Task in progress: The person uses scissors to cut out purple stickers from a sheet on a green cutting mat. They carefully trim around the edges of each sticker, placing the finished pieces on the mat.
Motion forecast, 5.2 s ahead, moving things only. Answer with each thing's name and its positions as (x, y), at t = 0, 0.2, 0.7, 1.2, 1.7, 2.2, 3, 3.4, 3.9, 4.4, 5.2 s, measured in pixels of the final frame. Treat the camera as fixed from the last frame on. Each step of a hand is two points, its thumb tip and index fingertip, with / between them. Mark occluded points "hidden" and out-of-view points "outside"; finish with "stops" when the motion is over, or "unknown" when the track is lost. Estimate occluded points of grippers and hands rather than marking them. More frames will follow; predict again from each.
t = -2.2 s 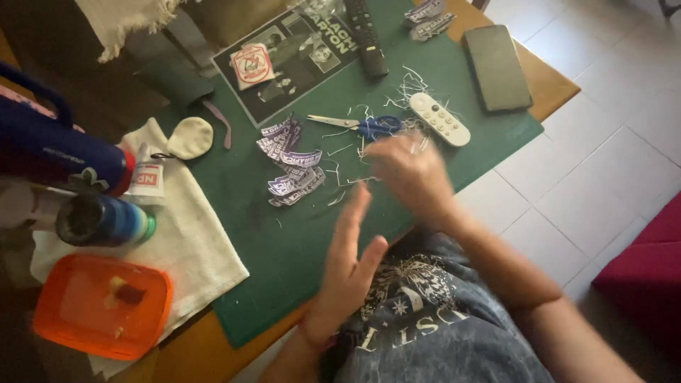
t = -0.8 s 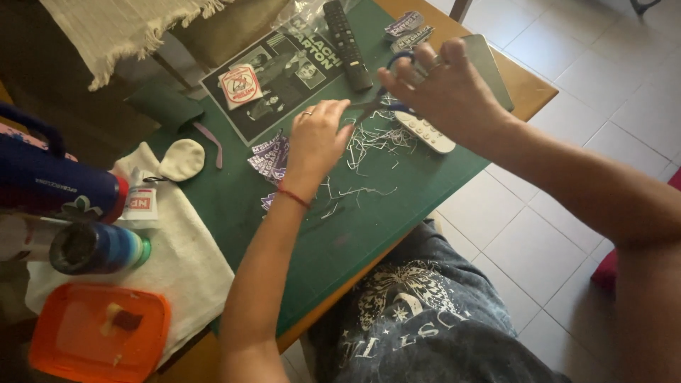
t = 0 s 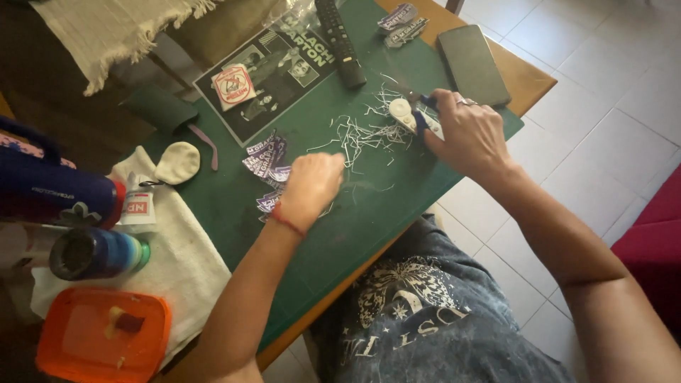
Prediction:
blue-handled scissors: (415, 103) (409, 106) (403, 112) (408, 106) (409, 103) (393, 107) (382, 146) (344, 174) (348, 171) (295, 136) (327, 125)
purple arrow sticker: (288, 175) (288, 175) (288, 175) (288, 175) (288, 175) (288, 175) (288, 175) (288, 175) (288, 175) (288, 175) (314, 159)
white remote control: (415, 119) (416, 120) (416, 118) (418, 114) (417, 112) (401, 114) (393, 125) stops
pile of white paper trimmings: (364, 138) (368, 140) (370, 138) (382, 126) (384, 122) (389, 128) (386, 119) stops
left hand: (338, 175)/(334, 175) (345, 159)/(344, 149) (381, 183)/(340, 151) (392, 166)/(358, 127) (398, 193)/(355, 154) (406, 163)/(371, 124) (345, 259)/(339, 257) (318, 341)/(344, 320) (333, 373)/(323, 352) (214, 189)/(220, 173) (260, 204)/(274, 196)
right hand: (424, 135)/(438, 100) (421, 142)/(434, 101) (418, 141)/(431, 110) (418, 135)/(432, 106) (419, 131)/(431, 103) (404, 127)/(408, 93) (366, 151)/(382, 121) (331, 188)/(344, 158) (336, 187)/(349, 161) (296, 163)/(311, 142) (328, 156)/(332, 126)

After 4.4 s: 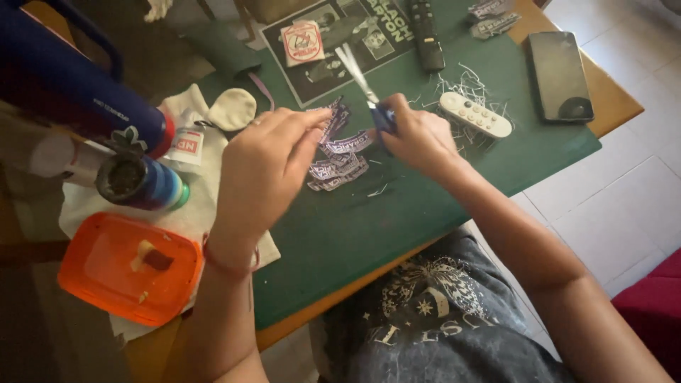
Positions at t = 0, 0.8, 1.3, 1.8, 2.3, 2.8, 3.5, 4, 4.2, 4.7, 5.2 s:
blue-handled scissors: (373, 103) (409, 98) (410, 102) (409, 122) (392, 130) (394, 127) (444, 153) (423, 202) (417, 213) (417, 210) (422, 208)
purple arrow sticker: (350, 144) (380, 132) (380, 132) (380, 141) (340, 174) (343, 188) (406, 170) (376, 177) (375, 179) (382, 180) (385, 181)
left hand: (318, 131)/(327, 115) (322, 165)/(334, 161) (334, 165)/(331, 165) (384, 149)/(369, 130) (330, 167)/(331, 161) (331, 159)/(329, 166) (409, 164)/(396, 175) (398, 171)/(400, 197) (396, 173)/(400, 195) (402, 175)/(401, 199) (404, 173)/(409, 198)
right hand: (369, 131)/(387, 112) (402, 132)/(414, 100) (400, 128)/(415, 101) (397, 143)/(416, 112) (387, 155)/(399, 125) (388, 155)/(400, 126) (418, 169)/(435, 142) (408, 221)/(409, 197) (418, 256)/(402, 227) (420, 262)/(401, 227) (421, 258)/(408, 228)

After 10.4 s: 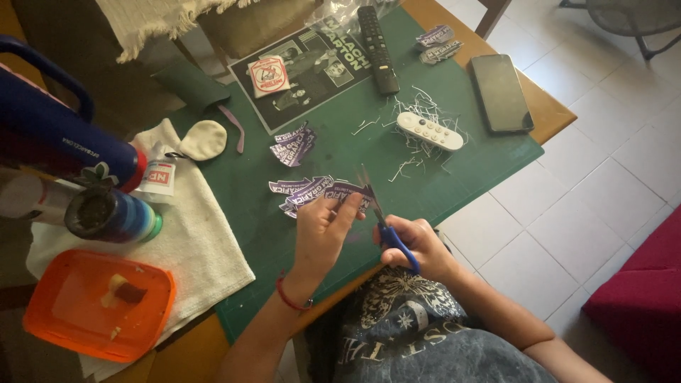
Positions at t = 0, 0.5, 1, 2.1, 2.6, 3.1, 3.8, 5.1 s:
blue-handled scissors: (382, 223) (383, 220) (382, 220) (371, 230) stops
purple arrow sticker: (348, 191) (351, 187) (350, 182) (356, 183) (361, 188) (362, 190) (367, 195) (371, 190)
left hand: (357, 198)/(360, 220) (363, 201)/(363, 218) (352, 194)/(359, 213) (346, 189)/(339, 206) (349, 194)/(341, 211) (349, 194)/(344, 211) (350, 193)/(343, 210) (350, 195)/(349, 207)
right hand: (377, 260)/(378, 245) (373, 254)/(379, 244) (371, 253)/(377, 244) (368, 271)/(370, 253) stops

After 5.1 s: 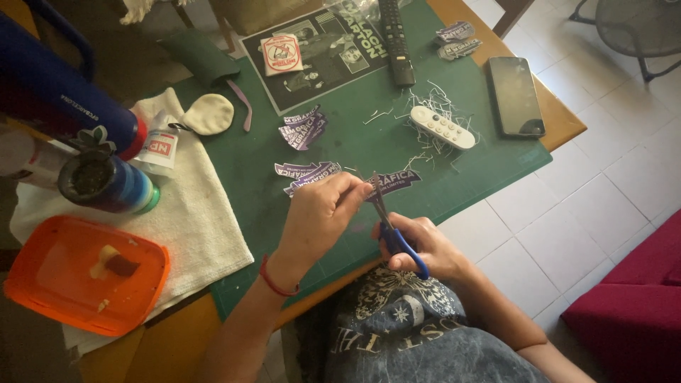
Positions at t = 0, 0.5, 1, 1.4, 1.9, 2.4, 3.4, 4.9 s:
blue-handled scissors: (386, 223) (386, 223) (386, 222) (400, 218) (411, 217) (409, 217) (399, 222) (404, 221)
purple arrow sticker: (392, 182) (392, 182) (391, 182) (386, 180) (389, 185) (388, 183) (252, 175) (252, 175)
left hand: (368, 185)/(365, 197) (369, 183)/(364, 197) (368, 183)/(364, 197) (386, 195)/(380, 215) (395, 200)/(386, 228) (397, 198)/(388, 229) (382, 188)/(382, 206) (388, 194)/(386, 213)
right hand: (382, 267)/(378, 248) (383, 268)/(380, 249) (382, 263)/(381, 248) (401, 263)/(384, 239) (415, 264)/(389, 239) (407, 263)/(388, 239) (393, 262)/(388, 243) (392, 248)/(392, 237)

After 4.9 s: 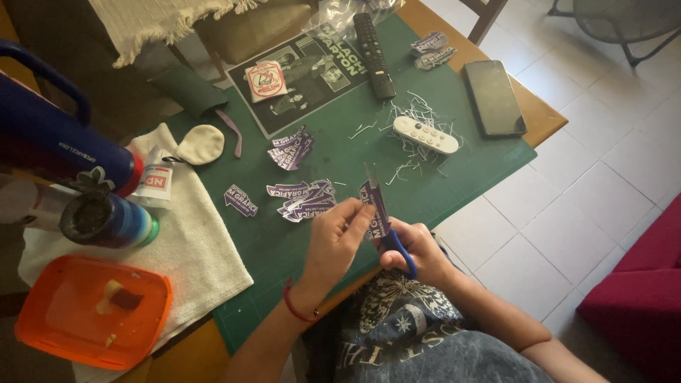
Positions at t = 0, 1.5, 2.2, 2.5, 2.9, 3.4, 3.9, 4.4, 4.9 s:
purple arrow sticker: (373, 211) (350, 223) (351, 222) (351, 222) (353, 220) (367, 234) (367, 237) (379, 229) (380, 226)
left hand: (368, 208)/(369, 225) (353, 206)/(355, 218) (352, 210)/(351, 223) (353, 210)/(350, 223) (355, 208)/(354, 219) (367, 216)/(368, 229) (366, 218)/(364, 236) (374, 211)/(371, 232) (374, 210)/(373, 227)
right hand: (377, 260)/(378, 248) (372, 277)/(371, 257) (375, 280)/(376, 262) (376, 279)/(378, 259) (378, 274)/(379, 256) (387, 278)/(379, 259) (402, 277)/(387, 265) (389, 276)/(379, 259) (384, 266)/(382, 251)

